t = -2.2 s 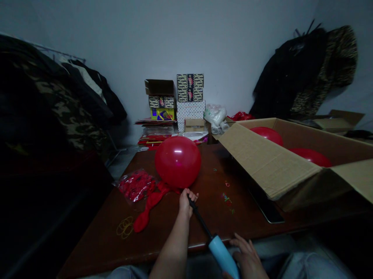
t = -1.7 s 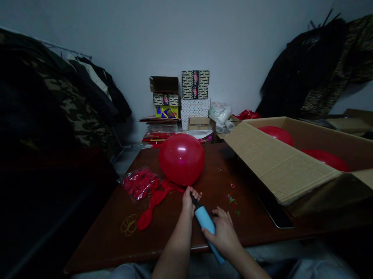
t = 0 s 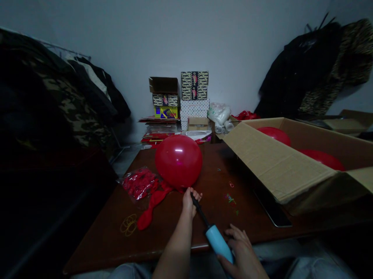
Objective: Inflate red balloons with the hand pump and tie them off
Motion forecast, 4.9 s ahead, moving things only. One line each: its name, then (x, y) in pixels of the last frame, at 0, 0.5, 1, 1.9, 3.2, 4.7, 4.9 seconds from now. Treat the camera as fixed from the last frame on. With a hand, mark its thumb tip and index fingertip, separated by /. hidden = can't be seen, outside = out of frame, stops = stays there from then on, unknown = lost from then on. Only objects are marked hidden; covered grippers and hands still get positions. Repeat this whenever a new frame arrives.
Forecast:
inflated red balloon: (179, 161) (180, 160) (183, 160) (180, 160) (183, 151) (200, 149) (200, 152)
blue hand pump: (216, 239) (208, 223) (209, 228) (209, 221) (218, 218) stops
right hand: (221, 257)/(224, 249) (207, 229)/(212, 223) (202, 215)/(207, 206) (201, 205)/(201, 203) (190, 186)/(182, 181) (183, 185)/(185, 186) (182, 186)/(184, 187)

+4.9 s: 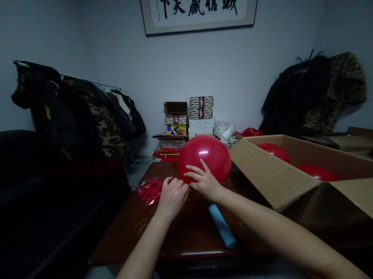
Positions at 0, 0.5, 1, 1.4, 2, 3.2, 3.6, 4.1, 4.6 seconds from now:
inflated red balloon: (204, 161) (196, 164) (192, 169) (189, 171) (195, 179) (198, 178) (201, 180) (190, 182) (194, 184)
left hand: (189, 189)/(188, 191) (184, 190)/(186, 189) (186, 188)/(188, 186) (193, 191)/(194, 192) (209, 203)/(209, 202) (208, 202)/(208, 203) (200, 198)/(200, 198) (194, 199)/(195, 199) (196, 199)/(196, 199)
right hand: (190, 185)/(191, 187) (187, 187)/(186, 188) (189, 188)/(185, 185) (214, 187)/(210, 182) (233, 204)/(231, 202) (223, 202)/(220, 202) (206, 196)/(204, 195) (198, 197)/(196, 197) (198, 198)/(198, 197)

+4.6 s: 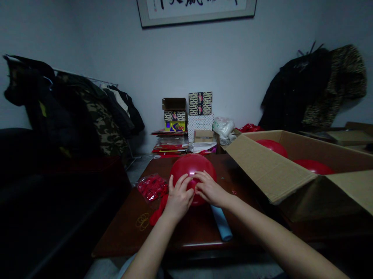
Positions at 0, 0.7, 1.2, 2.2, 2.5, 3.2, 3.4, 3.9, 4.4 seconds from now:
inflated red balloon: (193, 179) (192, 178) (191, 181) (192, 175) (200, 151) (208, 163) (208, 162) (204, 163) (205, 163)
left hand: (195, 193)/(194, 193) (192, 190)/(192, 191) (189, 188)/(191, 188) (197, 172)/(198, 171) (206, 169)/(207, 169) (211, 178)/(211, 177) (211, 178)/(211, 178) (211, 180)/(212, 179) (215, 184)/(216, 183)
right hand: (197, 192)/(196, 191) (200, 206)/(201, 202) (198, 188)/(193, 182) (212, 176)/(212, 176) (216, 170)/(215, 169) (230, 177)/(227, 176) (231, 180)/(228, 180) (230, 188)/(231, 184) (229, 188)/(230, 184)

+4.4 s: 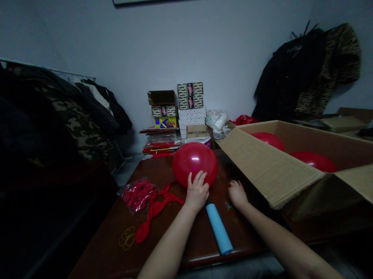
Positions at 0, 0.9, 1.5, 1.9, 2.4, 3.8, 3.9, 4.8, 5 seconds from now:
inflated red balloon: (195, 166) (188, 176) (168, 189) (169, 190) (180, 192) (174, 196) stops
small pink rubber band: (229, 188) (188, 188) (178, 205) (178, 207) (180, 211) hidden hidden hidden hidden
left hand: (208, 189)/(209, 188) (182, 188)/(182, 189) (178, 205)/(179, 205) (180, 205)/(180, 205) (179, 208)/(181, 207) (168, 208)/(173, 208) (166, 208)/(172, 208) (165, 213)/(175, 205) (167, 219)/(176, 212)
right hand: (224, 189)/(225, 184) (193, 187)/(191, 187) (183, 202)/(182, 203) (184, 207)/(184, 207) (188, 211)/(189, 215) (172, 211)/(168, 203) (171, 209)/(167, 203) (173, 206)/(171, 207) (174, 209)/(173, 210)

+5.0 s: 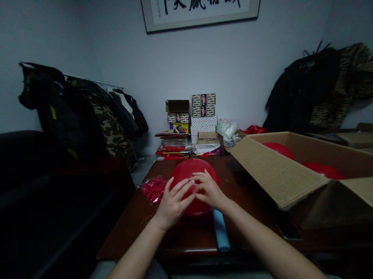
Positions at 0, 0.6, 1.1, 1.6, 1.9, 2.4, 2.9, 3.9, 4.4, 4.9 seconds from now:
left hand: (190, 201)/(198, 195) (190, 199)/(196, 197) (187, 201)/(190, 200) (186, 191)/(190, 196) (188, 192)/(190, 189) (184, 200)/(184, 206) (181, 195)/(185, 188) (186, 201)/(191, 199) (188, 196)/(192, 195) (189, 196)/(192, 195)

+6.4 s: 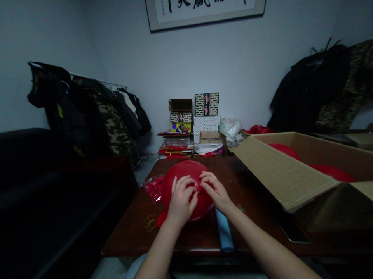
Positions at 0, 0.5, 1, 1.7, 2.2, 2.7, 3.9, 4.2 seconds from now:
inflated red balloon: (188, 191) (186, 191) (195, 185) (195, 191) (197, 177) (191, 182) (195, 194) (195, 194)
right hand: (204, 185)/(201, 187) (203, 195)/(207, 196) (205, 179)/(205, 182) (196, 194)/(194, 190) (197, 192)/(194, 191) (197, 194)/(194, 194) stops

